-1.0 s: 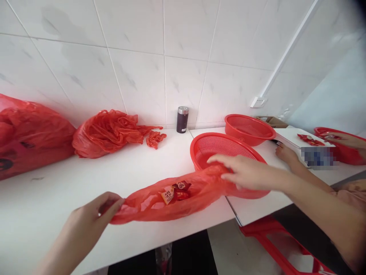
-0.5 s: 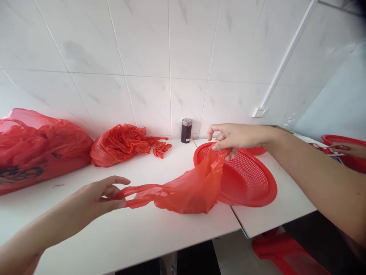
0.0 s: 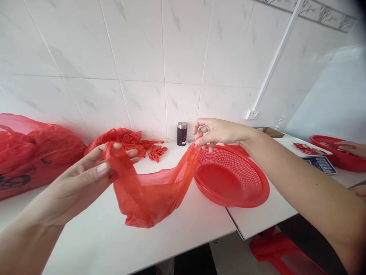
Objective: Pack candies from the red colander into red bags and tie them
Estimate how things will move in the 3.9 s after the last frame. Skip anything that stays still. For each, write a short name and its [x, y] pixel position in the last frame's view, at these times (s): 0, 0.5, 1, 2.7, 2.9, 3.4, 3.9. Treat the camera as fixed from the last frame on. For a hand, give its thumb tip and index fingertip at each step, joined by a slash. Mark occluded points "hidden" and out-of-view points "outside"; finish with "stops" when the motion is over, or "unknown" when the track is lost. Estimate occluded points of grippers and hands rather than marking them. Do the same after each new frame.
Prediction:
red plastic bag: [152, 197] [150, 198] [150, 195] [150, 212] [151, 200] [156, 211] [155, 196]
left hand: [113, 160]/[127, 144] [151, 157]/[139, 171] unknown
right hand: [196, 146]/[196, 136] [152, 158]/[150, 152] [156, 172]/[151, 170] [183, 179]/[178, 181] [175, 178]/[171, 179] [174, 179]/[171, 180] [179, 178]/[177, 179]

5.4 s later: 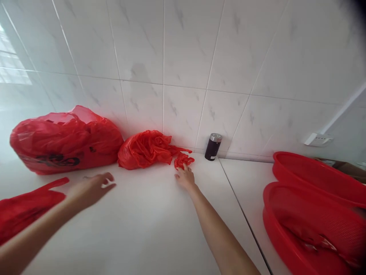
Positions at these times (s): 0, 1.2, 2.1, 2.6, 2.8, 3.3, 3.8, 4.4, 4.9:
red plastic bag: [183, 160] [216, 235] [222, 242] [228, 234] [238, 259] [226, 239] [223, 253] outside outside
red plastic colander: [317, 233] [317, 233] [317, 233] [317, 233] [317, 233] [317, 233] [317, 233] [288, 223] [303, 236]
handful of wrapped candies: [315, 241] [315, 241] [315, 241] [315, 241] [315, 241] [315, 241] [315, 241] [315, 241] [272, 247]
right hand: [178, 176]/[177, 170] [228, 196]/[227, 193] [206, 225]/[202, 202] [228, 210]/[222, 199] [212, 225]/[214, 211] [246, 236]/[239, 238] [260, 242]/[249, 210] [262, 196]/[257, 182] outside/[263, 225]

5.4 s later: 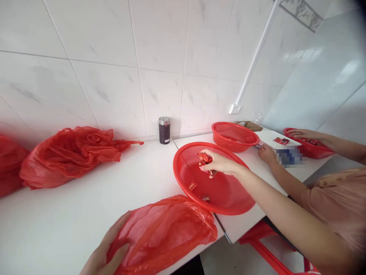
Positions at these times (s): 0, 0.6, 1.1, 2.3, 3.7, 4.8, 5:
red plastic bag: [163, 235] [166, 222] [163, 223] [144, 242] [117, 226] [127, 225] [124, 228]
handful of wrapped candies: [206, 163] [164, 218] [164, 218] [140, 237] hidden hidden hidden
left hand: [130, 234]/[131, 211] [129, 228]/[127, 201] [121, 234]/[115, 215] [75, 247]/[86, 239] [103, 174]/[107, 185] [102, 206]/[117, 194] [84, 222]/[96, 224]
right hand: [202, 171]/[198, 159] [176, 186]/[168, 177] unknown

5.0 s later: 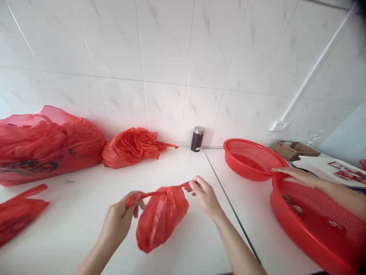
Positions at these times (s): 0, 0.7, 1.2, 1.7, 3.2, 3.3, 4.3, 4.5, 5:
red plastic bag: [162, 216] [167, 219] [168, 207] [169, 208] [55, 204] stops
red bag stuffed with spare bags: [132, 147] [132, 147] [132, 147] [132, 147] [140, 148] [142, 158] [148, 156] [148, 157] [143, 161]
crumpled red bag with loose handles: hidden hidden hidden hidden hidden hidden [164, 185] [169, 185] [173, 153]
left hand: [143, 198]/[147, 203] [146, 197]/[151, 198] [154, 190]/[155, 189] [138, 195]/[136, 206] [127, 157]/[116, 149] [126, 165]/[116, 154] [140, 163]/[141, 150] [133, 166]/[137, 154] [128, 172]/[136, 158]
right hand: [189, 184]/[190, 192] [184, 193]/[187, 199] [188, 187]/[190, 192] [192, 186]/[194, 191] [187, 186]/[187, 188] [184, 175]/[184, 176] [171, 178]/[171, 167] [170, 189]/[167, 184] unknown

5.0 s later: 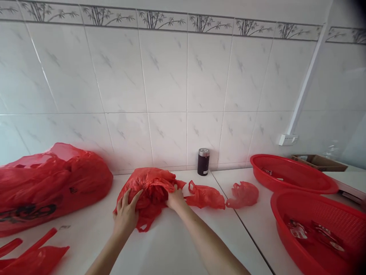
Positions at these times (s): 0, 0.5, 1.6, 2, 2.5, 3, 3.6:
red plastic bag: [243, 195] [243, 195] [242, 209] [234, 220] [206, 264] [209, 274] outside
red bag stuffed with spare bags: [148, 195] [140, 181] stops
balled-up red bag: hidden [201, 169] [220, 190] stops
left hand: [131, 210]/[141, 191] [138, 186]/[135, 174] [196, 210]/[198, 199] [218, 261]/[213, 240] [167, 243]/[165, 245] [194, 271]/[200, 245] outside/[194, 271]

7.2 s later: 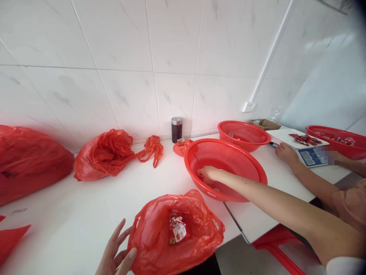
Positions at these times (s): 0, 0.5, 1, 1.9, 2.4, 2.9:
red plastic bag: hidden [171, 241] [168, 230] [154, 218] [143, 230] [115, 255]

